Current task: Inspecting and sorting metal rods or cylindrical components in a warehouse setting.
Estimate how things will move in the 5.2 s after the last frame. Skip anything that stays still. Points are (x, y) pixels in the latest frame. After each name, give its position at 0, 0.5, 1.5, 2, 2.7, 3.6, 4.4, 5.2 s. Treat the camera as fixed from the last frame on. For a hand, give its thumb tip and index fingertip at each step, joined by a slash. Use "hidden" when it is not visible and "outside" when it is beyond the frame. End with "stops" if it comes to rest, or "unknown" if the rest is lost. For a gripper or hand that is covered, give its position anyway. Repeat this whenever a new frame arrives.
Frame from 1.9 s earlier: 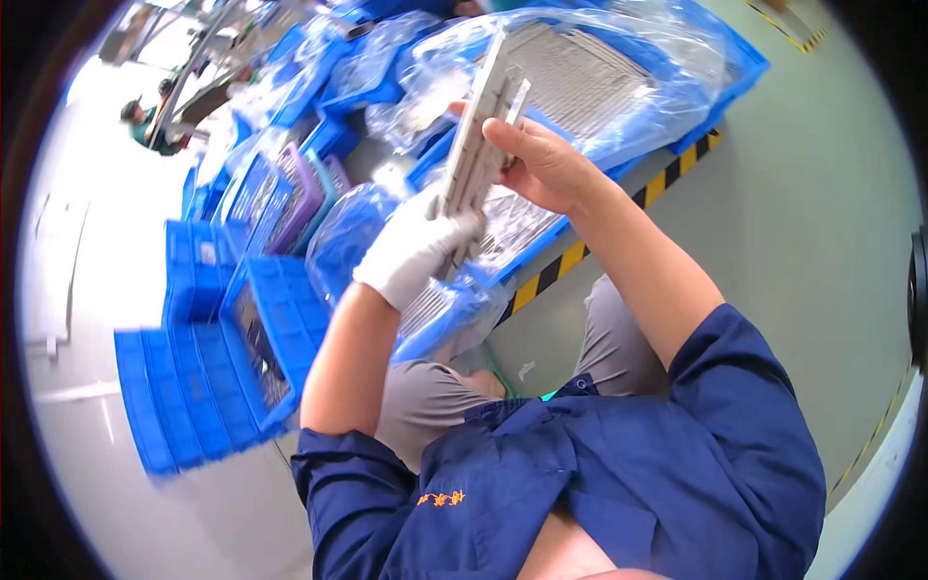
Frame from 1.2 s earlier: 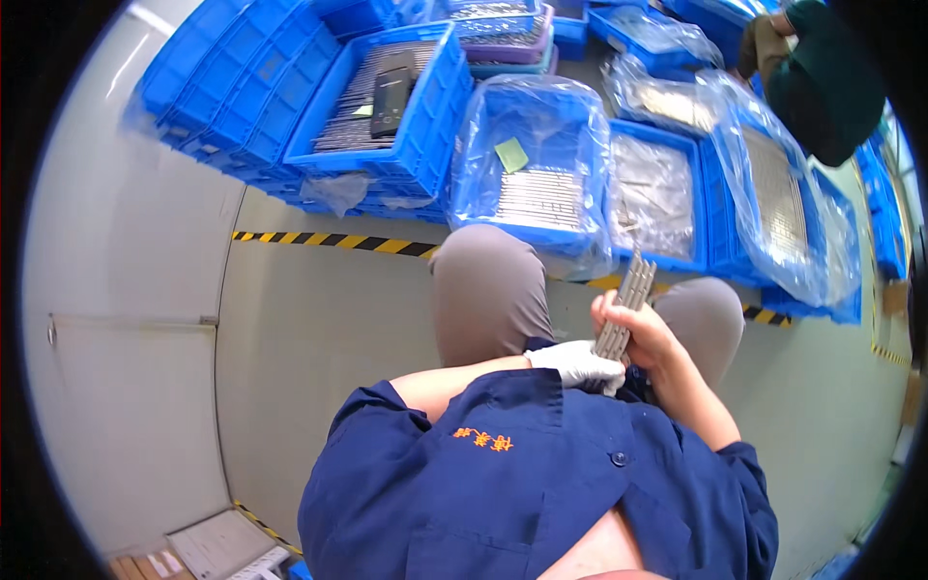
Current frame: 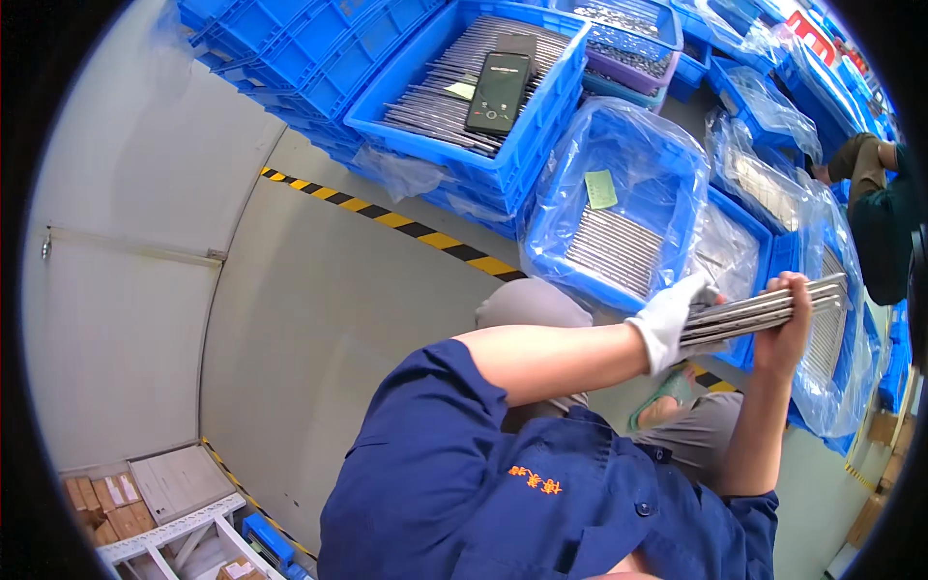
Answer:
bundle of metal rods: (754, 313) (726, 286) (695, 243) (731, 270) (746, 306) (761, 334) (746, 287) (707, 275)
left hand: (701, 270)/(714, 295) (736, 302)/(733, 329) (700, 285)/(691, 304) (720, 310)/(717, 308) (735, 343)/(726, 342) (740, 381)/(735, 364) (745, 341)/(744, 337) (723, 280)/(725, 294)
right hand: (797, 277)/(790, 281) (739, 250)/(729, 261) (749, 237)/(729, 239) (771, 282)/(760, 269) (799, 285)/(773, 257) (789, 290)/(762, 308) (843, 286)/(826, 290) (668, 341)/(703, 298)

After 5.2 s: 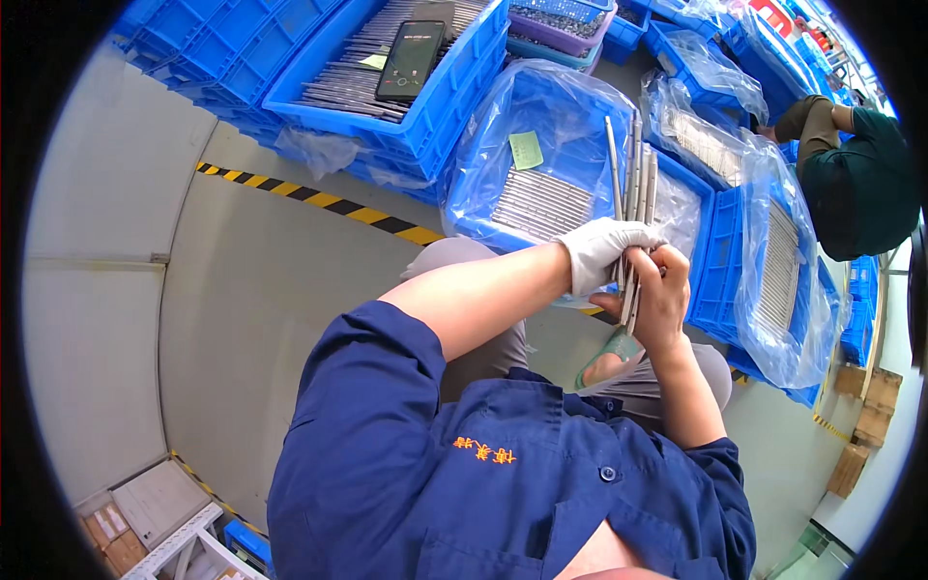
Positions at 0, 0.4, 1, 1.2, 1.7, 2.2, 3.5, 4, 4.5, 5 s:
bundle of metal rods: (634, 225) (640, 242) (617, 370) (625, 369) (633, 343) (667, 240) (643, 201) (646, 207) (642, 200) (643, 212)
small metal ring gauge: hidden hidden hidden hidden hidden (723, 257) hidden (746, 224) (729, 219) (754, 249)
left hand: (652, 229)/(656, 244) (661, 266)/(660, 259) (605, 425)/(603, 413) (602, 428)/(603, 413) (569, 325)/(594, 343) (661, 277)/(646, 294) (636, 240)/(632, 246) (638, 249)/(631, 253) (636, 238)/(628, 248) (626, 241)/(616, 240)
right hand: (596, 295)/(631, 247) (694, 272)/(686, 252) (619, 356)/(604, 366) (618, 361)/(603, 370) (623, 328)/(620, 324) (755, 226)/(724, 217) (703, 234)/(700, 210) (742, 228)/(745, 202) (725, 231)/(730, 199) (756, 262)/(749, 223)

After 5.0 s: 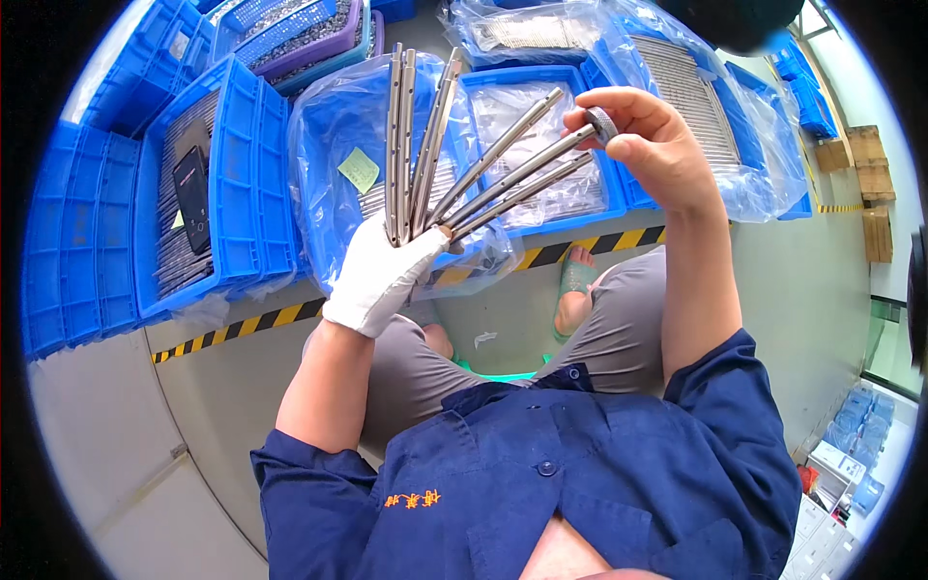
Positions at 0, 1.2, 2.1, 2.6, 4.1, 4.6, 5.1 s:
bundle of metal rods: (447, 181) (453, 185) (485, 222) (490, 228) (553, 281) (533, 288) (508, 231)
small metal ring gauge: (602, 126) (568, 131) (553, 165) (582, 127) (604, 134) (599, 155) (646, 93)
left hand: (445, 229)/(440, 231) (450, 240)/(447, 225) (472, 267)/(469, 258) (473, 270)/(470, 265) (523, 315)/(521, 299) (522, 323)/(517, 312) (509, 297)/(514, 267)
right hand: (611, 144)/(578, 97) (573, 142)/(554, 117) (556, 183)/(535, 153) (597, 137)/(562, 110) (612, 143)/(572, 117) (607, 180)/(579, 137) (644, 87)/(629, 68)

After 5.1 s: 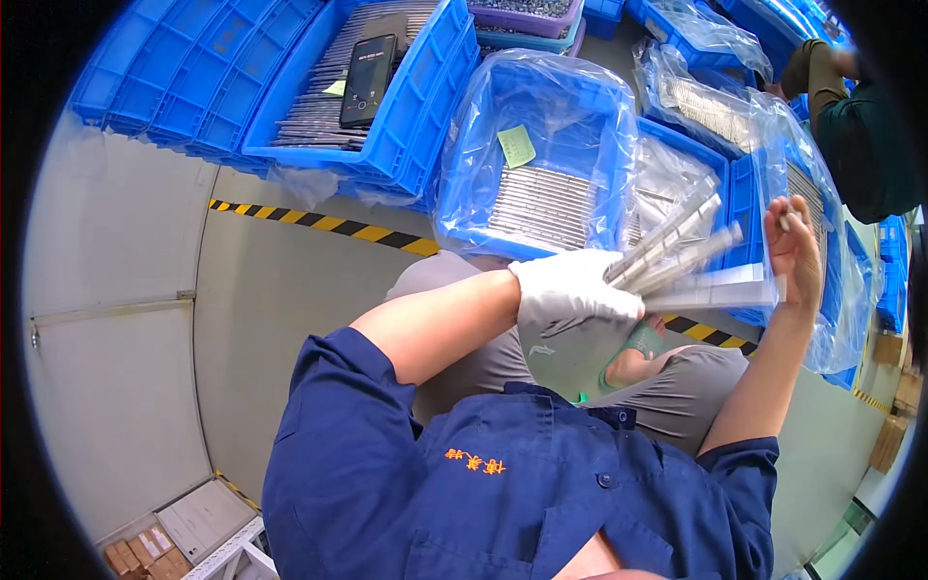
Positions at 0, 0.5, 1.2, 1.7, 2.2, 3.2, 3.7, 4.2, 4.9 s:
bundle of metal rods: (660, 268) (614, 280) (714, 212) (683, 237) (649, 191) (642, 190) (624, 197) (630, 197) (623, 208)
small metal ring gauge: (790, 220) hidden hidden hidden hidden (758, 189) (747, 186) (771, 211) (740, 227)
left hand: (641, 319)/(642, 300) (625, 302)/(620, 311) (619, 180)/(650, 197) (683, 291)/(679, 300) (637, 233)/(628, 243) (634, 248)/(632, 247) (623, 248)/(618, 258) (613, 249)/(603, 253) (608, 257)/(597, 255)
right hand: (791, 214)/(787, 194) (626, 258)/(609, 232) (676, 194)/(676, 192) (658, 259)/(645, 248) (662, 253)/(643, 226) (771, 200)/(759, 166) (749, 197)/(749, 167) (768, 228)/(756, 191) (735, 246)/(736, 210)

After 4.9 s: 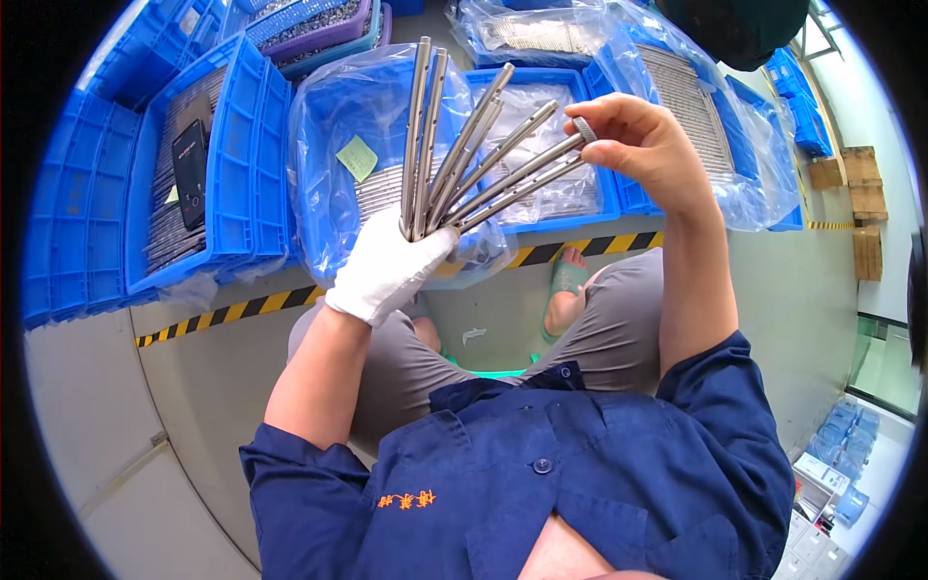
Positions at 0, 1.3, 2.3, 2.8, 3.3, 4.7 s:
bundle of metal rods: (450, 177) (456, 192) (479, 225) (488, 229) (498, 241) (531, 271)
small metal ring gauge: (584, 132) (583, 113) (549, 153) (583, 125) (593, 143) (603, 119)
left hand: (454, 235)/(447, 237) (454, 232)/(455, 236) (472, 256)/(470, 258) (479, 263)/(470, 265) (487, 273)/(479, 272) (512, 311)/(511, 302)
right hand: (586, 155)/(572, 116) (585, 122)/(571, 113) (555, 177)/(539, 152) (601, 137)/(565, 110) (597, 155)/(572, 121) (608, 137)/(577, 111)

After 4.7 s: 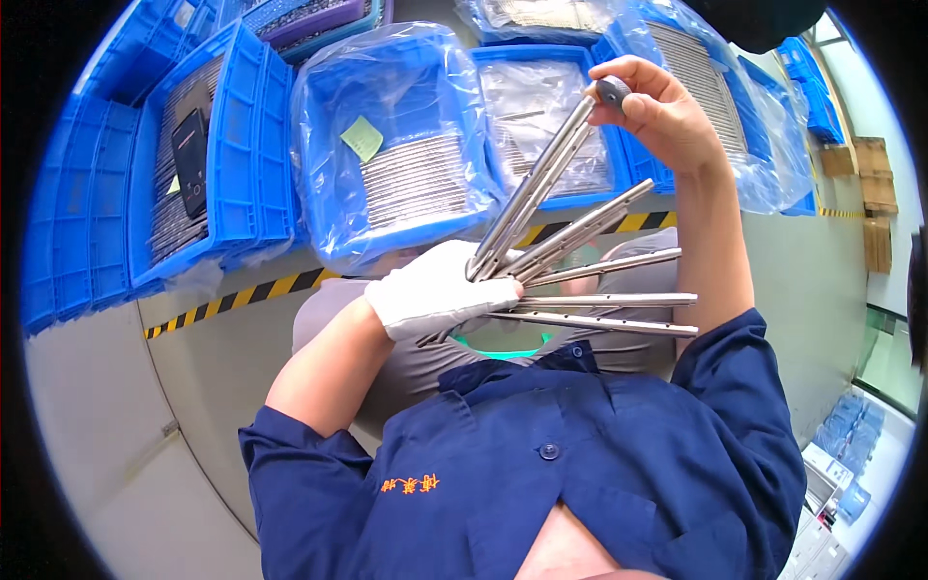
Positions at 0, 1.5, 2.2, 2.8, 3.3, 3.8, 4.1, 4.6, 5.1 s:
bundle of metal rods: (539, 249) (429, 186) (444, 195) (350, 118) (407, 132) stops
small metal ring gauge: (613, 93) hidden (391, 218) hidden hidden hidden hidden (611, 189) (606, 189)
green paper note: (362, 138) (369, 138) (353, 202) (366, 177) stops
left hand: (520, 291)/(519, 281) (418, 292)/(436, 269) (428, 305)/(445, 271) (333, 138)/(332, 132) (390, 137)/(395, 126) (424, 148)/(413, 117) (436, 145)/(420, 116) (381, 128)/(356, 131) (366, 121)/(354, 132)
right hand: (619, 111)/(586, 84) (385, 141)/(391, 147) (372, 217)/(373, 221) (528, 133)/(520, 125) (608, 181)/(598, 164) (595, 197)/(584, 177) (589, 199)/(577, 180) stops

